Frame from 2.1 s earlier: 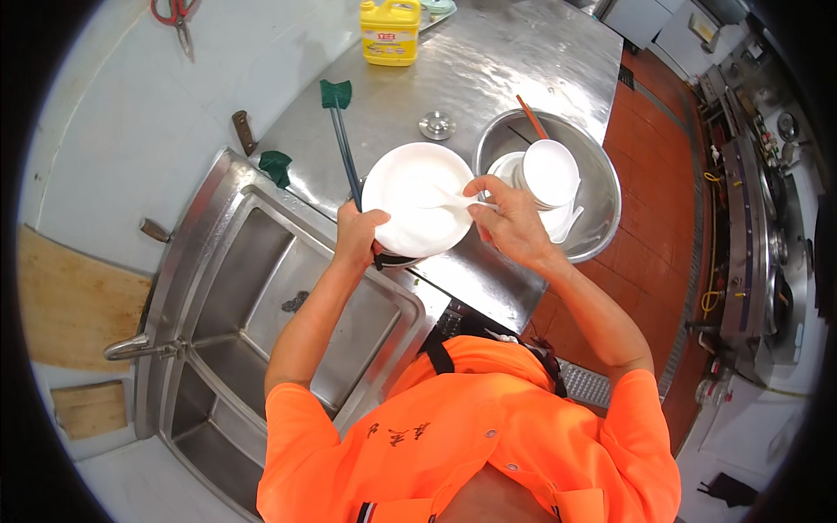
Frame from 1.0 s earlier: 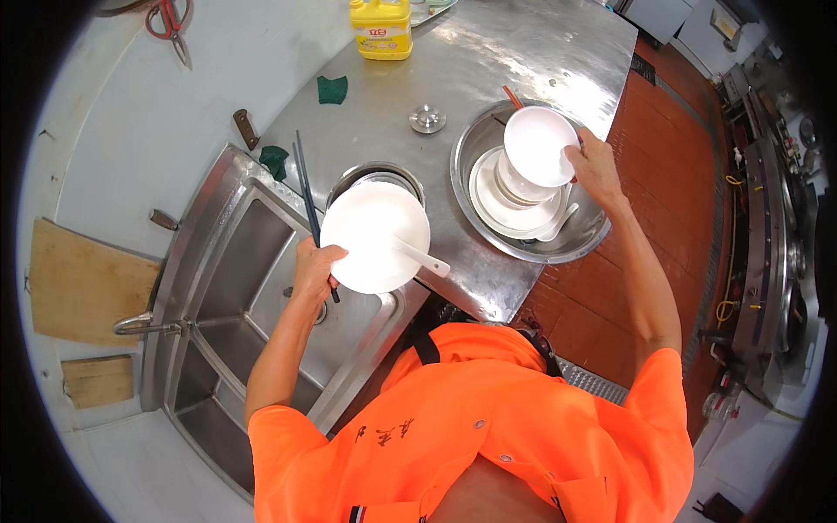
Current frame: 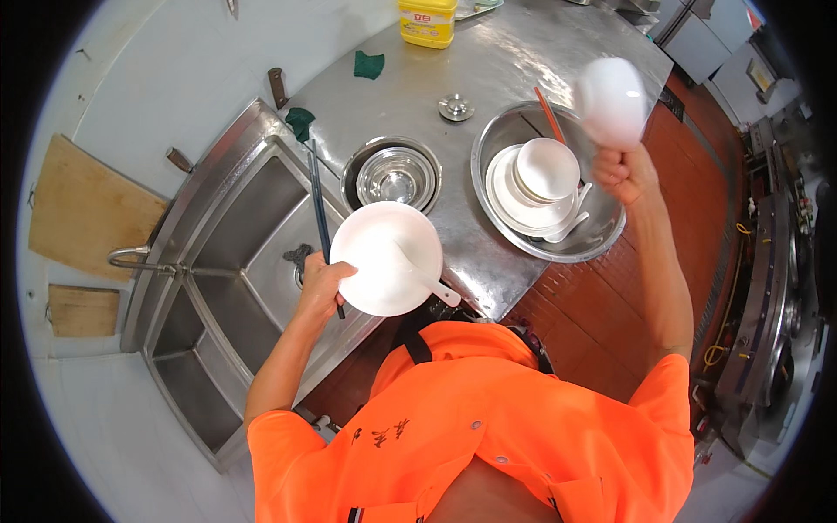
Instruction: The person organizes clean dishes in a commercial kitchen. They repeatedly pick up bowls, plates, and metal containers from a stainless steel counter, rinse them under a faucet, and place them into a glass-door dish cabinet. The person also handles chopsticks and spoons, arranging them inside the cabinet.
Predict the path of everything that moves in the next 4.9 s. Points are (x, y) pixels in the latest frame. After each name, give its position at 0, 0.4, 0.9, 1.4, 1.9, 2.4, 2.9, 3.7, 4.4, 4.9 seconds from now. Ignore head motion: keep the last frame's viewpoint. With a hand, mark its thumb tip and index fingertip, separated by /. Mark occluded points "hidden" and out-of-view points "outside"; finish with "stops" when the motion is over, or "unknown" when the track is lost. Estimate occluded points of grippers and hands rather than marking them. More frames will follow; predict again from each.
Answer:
white plate: (386, 258) (400, 280) (387, 279) (383, 267) (353, 260) (334, 278) (289, 260) (409, 197) (414, 189) (414, 189)
white soup spoon: (430, 282) (454, 291) (441, 286) (436, 277) (395, 281) (374, 302) (328, 269) (442, 209) (444, 198) (444, 198)
pair of dark chopsticks: (323, 229) (334, 235) (316, 239) (314, 226) (285, 229) (269, 253) (233, 255) (359, 174) (397, 140) (424, 147)
small white bowl: (611, 102) (398, 226) (376, 243) (370, 235) (339, 237) (320, 261) (274, 244) (402, 179) (410, 167) (410, 167)
large steel bowl: (391, 174) (391, 174) (391, 174) (391, 174) (391, 174) (383, 178) (375, 202) (547, 353) (587, 389) (591, 402)
small nested steel bowls: (396, 179) (396, 179) (396, 179) (396, 179) (396, 179) (390, 180) (384, 207) (550, 356) (585, 387) (590, 401)
left hand: (352, 266)/(356, 262) (363, 270)/(364, 268) (353, 274)/(354, 267) (348, 257)/(350, 254) (317, 255)/(322, 251) (299, 279)/(304, 274) (261, 270)/(264, 262) (380, 198)/(375, 194) (375, 173)/(376, 163) (396, 171)/(398, 159)
right hand: (604, 135)/(605, 141) (441, 201)/(444, 201) (412, 222)/(413, 219) (394, 218)/(399, 191) (462, 241)/(457, 248) (414, 202)/(414, 206) (429, 233)/(431, 228) (557, 391)/(557, 385) (569, 407)/(569, 401) (568, 418)/(568, 412)

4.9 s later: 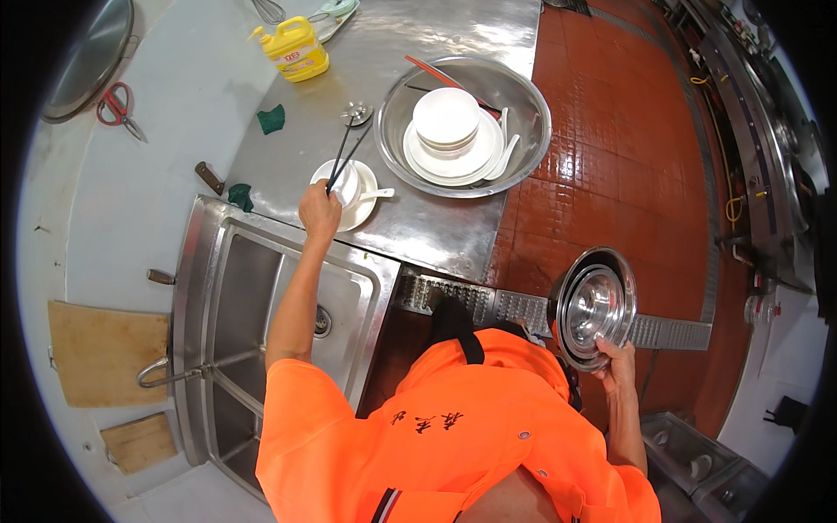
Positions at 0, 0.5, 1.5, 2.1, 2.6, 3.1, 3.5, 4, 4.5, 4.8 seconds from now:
large steel bowl: (594, 310) (604, 316) (657, 261) (711, 192) (755, 225) (783, 282) (784, 310) (783, 342) (781, 377) (776, 388)
small nested steel bowls: (596, 310) (600, 317) hidden hidden hidden hidden hidden hidden (762, 378) (758, 389)
upper glass cabinet door: hidden hidden hidden hidden (728, 507) (730, 498) (759, 456) (783, 421) stops
left hand: (330, 193)/(327, 182) (340, 198)/(329, 182) (604, 260)/(604, 234) (685, 190)/(692, 202) (734, 213)/(738, 225) (769, 265)/(766, 274) (769, 294)/(766, 303) (765, 326)/(764, 334) (763, 368)/(762, 376) (759, 383)/(755, 389)
right hand: (600, 339)/(599, 333) (600, 348)/(599, 339) (650, 273)/(666, 266) (744, 386)/(741, 389) (712, 512)/outside (732, 484)/(722, 497) (779, 402)/(777, 411) (777, 368)/(770, 374) (753, 392)/(753, 408) (751, 401)/(748, 418)

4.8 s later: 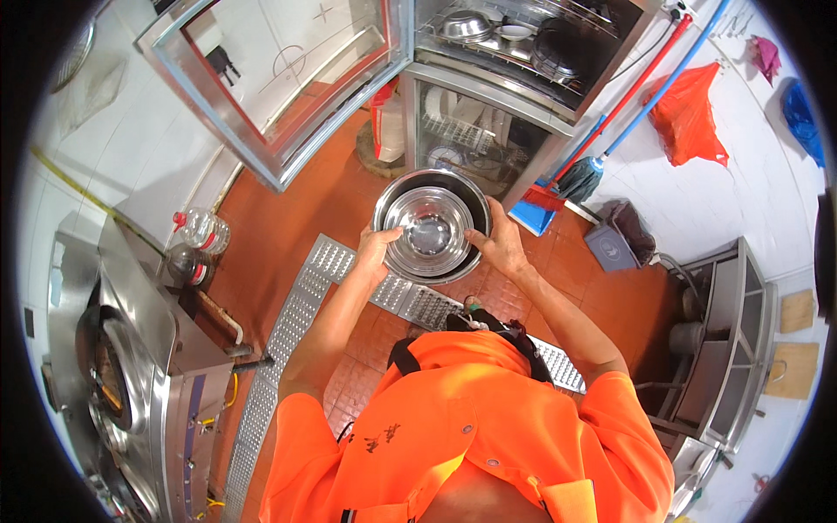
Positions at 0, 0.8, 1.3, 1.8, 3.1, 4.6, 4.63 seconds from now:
large steel bowl: (432, 226) (457, 161) (456, 145) (447, 111) (466, 160) (608, 335) (609, 335)
small nested steel bowls: (429, 231) (457, 151) (474, 79) (462, 13) (462, 27) stops
left hand: (403, 229)/(399, 215) (419, 140)/(422, 142) (418, 118)/(428, 128) (406, 89)/(415, 100) (437, 143)/(441, 160) (486, 164)/(490, 174) (485, 163)/(489, 173)
right hand: (472, 228)/(486, 196) (482, 181)/(475, 175) (498, 74)/(492, 75) (484, 12)/(490, 10) (483, 197)/(478, 187) (619, 360)/(616, 354) (619, 360)/(616, 354)

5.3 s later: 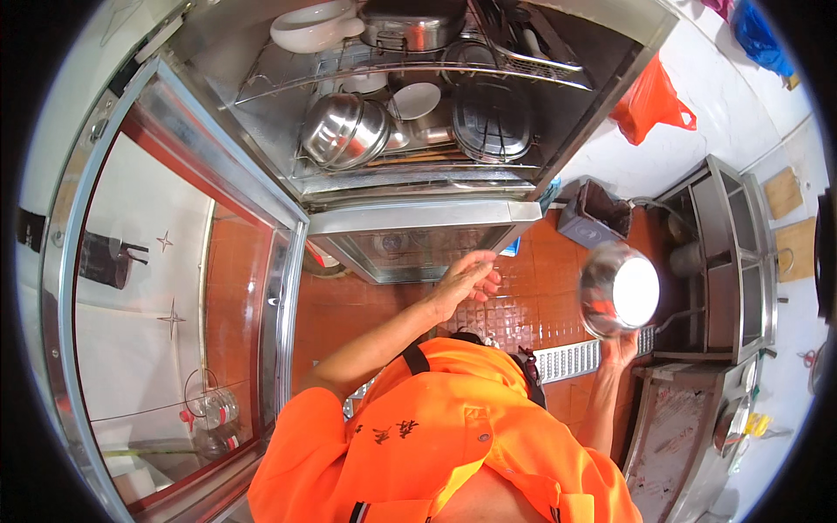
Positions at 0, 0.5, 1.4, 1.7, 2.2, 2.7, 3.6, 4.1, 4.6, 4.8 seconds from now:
large steel bowl: (619, 290) (476, 251) (446, 247) (463, 219) (485, 259) (493, 171) (568, 305) (559, 304) (544, 292) (527, 285)
oval steel lidded container: (492, 122) (492, 122) (492, 122) (492, 122) (492, 122) (489, 124) (485, 128) (488, 123) (454, 198) (411, 187)
left hand: (490, 266)/(496, 260) (412, 239)/(430, 231) (366, 237)/(380, 220) (374, 237)/(389, 223) (396, 266)/(415, 261) (402, 249)/(413, 240) (456, 114)/(437, 121) (456, 109)/(439, 98) (389, 186)/(383, 171) (321, 174)/(327, 158)
right hand: (635, 326)/(628, 310) (536, 252)/(514, 239) (523, 219)/(502, 214) (552, 205)/(531, 189) (545, 246)/(526, 235) (574, 183)/(549, 167) (616, 313)/(601, 298) (605, 307)/(592, 295) (590, 285)/(576, 277) (574, 275)/(560, 267)

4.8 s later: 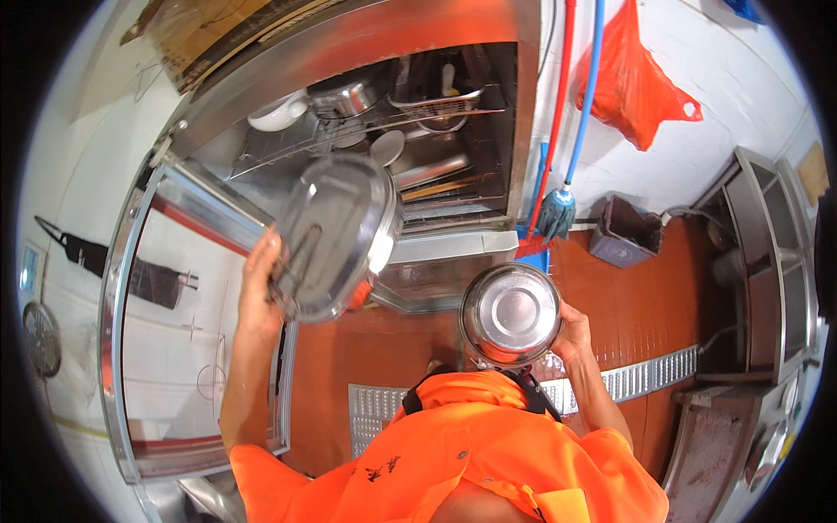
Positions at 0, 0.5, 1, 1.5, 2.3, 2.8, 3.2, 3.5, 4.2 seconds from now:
large steel bowl: (510, 314) (524, 322) (546, 332) (531, 327) (322, 198) (284, 155) (286, 153) (365, 254) (373, 166)
oval steel lidded container: (335, 237) (309, 110) (329, 88) (349, 78) (327, 77) stops
left hand: (273, 233)/(288, 218) (262, 98)/(276, 104) (284, 84)/(291, 80) (330, 73)/(320, 72) (273, 260)/(298, 251) (242, 200)/(261, 197) (254, 199)/(271, 198) (323, 291)/(341, 290) (324, 256)/(323, 242)
right hand: (560, 302)/(546, 294) (574, 312)/(559, 302) (594, 328)/(580, 317) (584, 322)/(570, 310) (410, 155)/(388, 151) (355, 117)/(342, 125) (350, 127)/(335, 135) (421, 239)/(411, 233) (415, 167)/(406, 166)

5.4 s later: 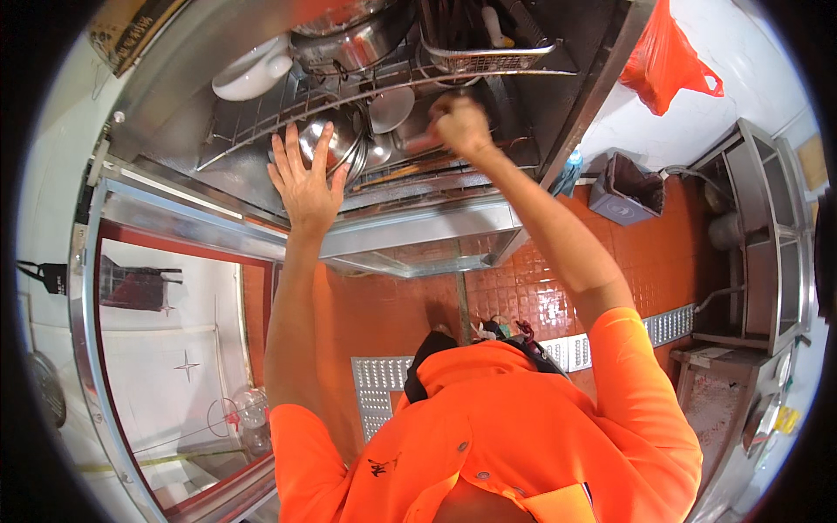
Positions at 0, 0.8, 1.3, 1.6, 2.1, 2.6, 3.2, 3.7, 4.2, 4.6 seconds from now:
large steel bowl: (327, 141) (311, 150) stops
small round steel pot: hidden (457, 61) (461, 55) (451, 55) (489, 38) (474, 44) (445, 58) stops
left hand: (343, 166)/(331, 129) (355, 178)/(341, 144) (357, 176)/(343, 142) (357, 177)/(343, 142) (351, 180)/(340, 143) (338, 190)/(321, 155) (337, 238)/(323, 208) (334, 252)/(320, 227) (343, 253)/(329, 225) (358, 236)/(344, 204)
right hand: (433, 118)/(434, 115) (486, 47)/(498, 46) (490, 30)/(493, 37) (489, 25)/(485, 34) (502, 54)/(501, 50) (449, 73)/(450, 62) (366, 68)/(365, 59) (387, 66)/(389, 59) (402, 67)/(405, 61) (413, 59)/(413, 55)

